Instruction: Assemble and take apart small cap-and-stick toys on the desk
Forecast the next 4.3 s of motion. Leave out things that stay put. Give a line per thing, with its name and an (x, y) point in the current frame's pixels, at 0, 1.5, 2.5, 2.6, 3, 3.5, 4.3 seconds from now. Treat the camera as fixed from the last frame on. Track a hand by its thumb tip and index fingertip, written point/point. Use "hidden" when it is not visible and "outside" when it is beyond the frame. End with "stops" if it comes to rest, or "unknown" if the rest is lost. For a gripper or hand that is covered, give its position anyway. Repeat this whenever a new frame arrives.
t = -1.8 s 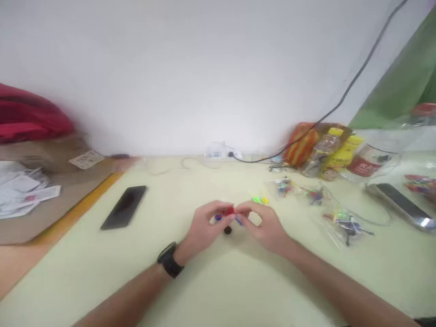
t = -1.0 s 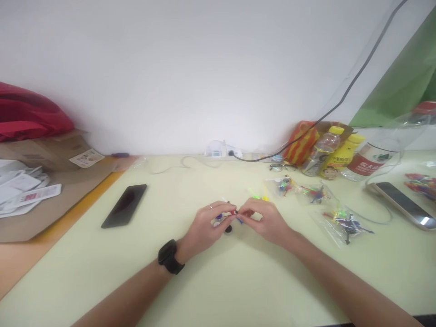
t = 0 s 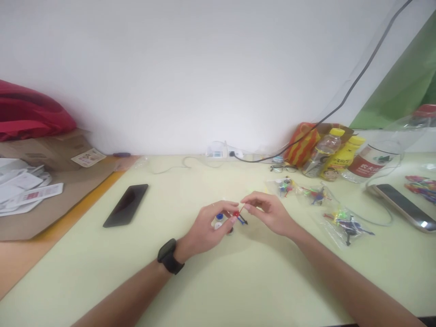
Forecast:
red cap-and-stick toy: (236, 213) (238, 212) (224, 198) (223, 194) (224, 195) (231, 204) (236, 209)
left hand: (237, 219)/(240, 215) (237, 216)/(237, 213) (223, 197)/(228, 196) (221, 195)/(226, 194) (222, 197)/(226, 193) (230, 210)/(229, 202) (233, 211)/(231, 212)
right hand: (245, 206)/(241, 206) (242, 211)/(244, 213) (254, 197)/(264, 224) (254, 196)/(263, 224) (248, 202)/(252, 210) (247, 205)/(246, 205) (242, 214)/(237, 213)

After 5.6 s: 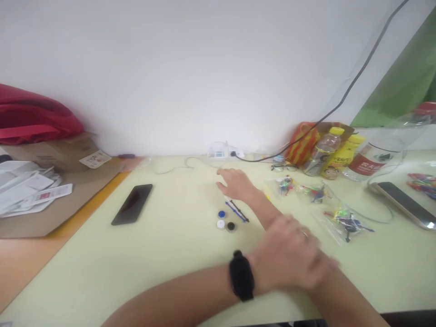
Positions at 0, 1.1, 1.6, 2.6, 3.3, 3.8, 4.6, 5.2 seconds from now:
blue round cap: (221, 214) (221, 214) (221, 214) (221, 214) (222, 211) (222, 196) (225, 193) (229, 199)
blue stick: (236, 212) (236, 212) (236, 212) (236, 212) (236, 212) (230, 207) (240, 192) (235, 196)
left hand: (343, 279)/(314, 256) (294, 240)/(292, 237) (303, 258)/(298, 251) (284, 258)/(278, 262) (220, 214)/(222, 211) (218, 199)/(217, 199) (230, 199)/(230, 194) (236, 209)/(236, 196)
right hand: (219, 183)/(218, 176) (226, 185)/(225, 182) (227, 189)/(226, 188) (234, 191)/(231, 192) (239, 210)/(236, 211) (237, 211)/(235, 211) (241, 201)/(236, 198) (243, 198)/(239, 194)

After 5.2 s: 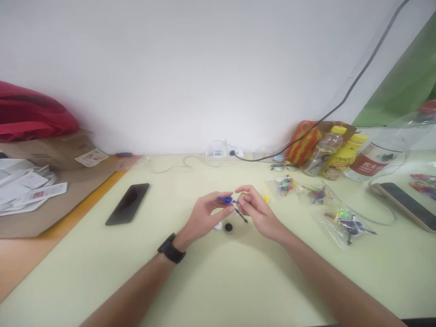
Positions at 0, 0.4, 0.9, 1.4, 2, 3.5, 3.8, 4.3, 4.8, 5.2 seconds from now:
blue round cap: (228, 200) (230, 204) (230, 203) (233, 208) (230, 202) (232, 205) (231, 203) (231, 201) stops
blue stick: (228, 200) (224, 205) (230, 205) (233, 211) (231, 205) (233, 206) (233, 204) (233, 201) stops
left hand: (234, 211)/(235, 196) (234, 209)/(238, 201) (233, 208)/(235, 203) (232, 210)/(236, 208) (228, 201)/(230, 199) (231, 204)/(231, 204) (230, 203)/(230, 203) (231, 205)/(233, 202) (230, 204)/(230, 198) (230, 203)/(229, 197)
right hand: (241, 198)/(237, 195) (236, 206)/(237, 207) (237, 207)/(236, 202) (239, 200)/(240, 196) (244, 198)/(251, 173) (245, 198)/(248, 178) (247, 194)/(255, 218) (233, 205)/(234, 204) (240, 198)/(241, 184) (245, 192)/(252, 179)

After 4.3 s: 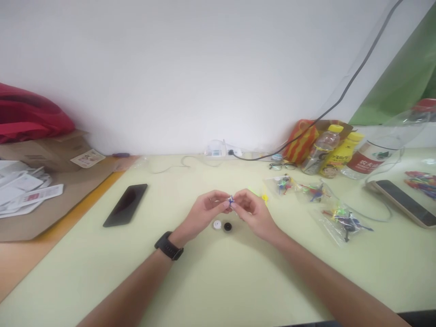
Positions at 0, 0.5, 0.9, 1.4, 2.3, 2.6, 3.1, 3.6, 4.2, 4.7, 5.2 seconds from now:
right hand: (232, 205)/(233, 204) (239, 198)/(240, 183) (244, 191)/(251, 178) (241, 193)/(247, 208) (243, 194)/(251, 214) (234, 204)/(238, 201) (243, 199)/(257, 224) (234, 204)/(235, 194) (234, 202)/(238, 199) (246, 193)/(250, 221) (232, 206)/(233, 202)

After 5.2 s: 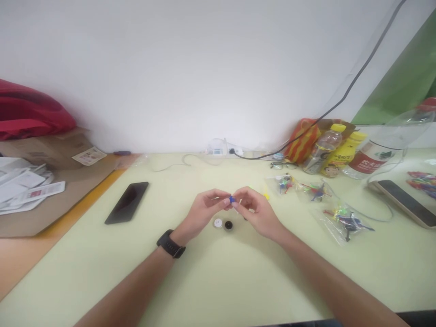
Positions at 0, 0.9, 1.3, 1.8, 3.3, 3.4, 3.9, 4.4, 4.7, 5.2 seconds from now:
blue round cap: (232, 199) (230, 197) (232, 198) (243, 197) hidden hidden hidden hidden hidden hidden
blue stick: (234, 200) (234, 199) (234, 199) (241, 195) (244, 194) (244, 194) (244, 194) hidden hidden hidden
white round cap: (218, 223) (218, 223) (218, 223) (218, 223) (218, 223) (220, 222) (228, 213) (225, 201) (224, 198) (229, 199)
white stick: hidden hidden hidden (229, 205) (229, 205) (229, 205) (230, 203) (235, 192) (237, 191) (225, 201)
black round cap: (229, 224) (229, 224) (229, 224) (229, 224) (216, 205) (215, 208) stops
left hand: (230, 202)/(232, 199) (228, 201)/(230, 194) (231, 204)/(232, 197) (238, 229)/(234, 218) (218, 209)/(223, 211) (219, 221)/(224, 217) (232, 215)/(229, 216) (230, 203)/(227, 202) (230, 203)/(227, 196) (232, 205)/(231, 199)
right hand: (233, 204)/(234, 200) (241, 195)/(247, 203) (233, 203)/(234, 200) (244, 200)/(244, 200) (236, 215)/(229, 209) (236, 215)/(229, 208) (238, 210)/(237, 213) (242, 196)/(239, 197) (241, 194)/(233, 193) (235, 203)/(233, 193)

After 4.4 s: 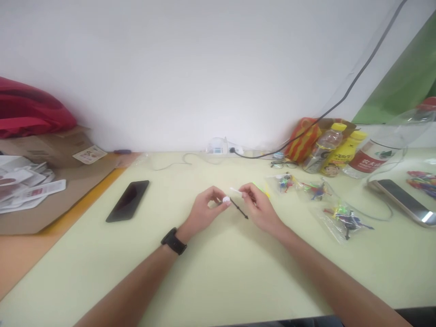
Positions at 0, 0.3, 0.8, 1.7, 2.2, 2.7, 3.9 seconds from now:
white round cap: (226, 200) (225, 196) (230, 197) (230, 202) (232, 206) (235, 203) (235, 199)
white stick: (236, 191) (238, 189) (226, 200) (237, 196) (237, 200) (235, 206) (236, 200)
left hand: (231, 202)/(227, 200) (231, 201)/(228, 195) (233, 203)/(232, 198) (232, 205)/(232, 202) (236, 211)/(237, 205) (236, 206)/(238, 201) (235, 205)/(235, 200)
right hand: (243, 194)/(240, 195) (242, 192)/(234, 191) (236, 202)/(234, 191) (239, 197)/(242, 191) (240, 194)/(240, 191) (244, 189)/(241, 185) (236, 199)/(240, 200)

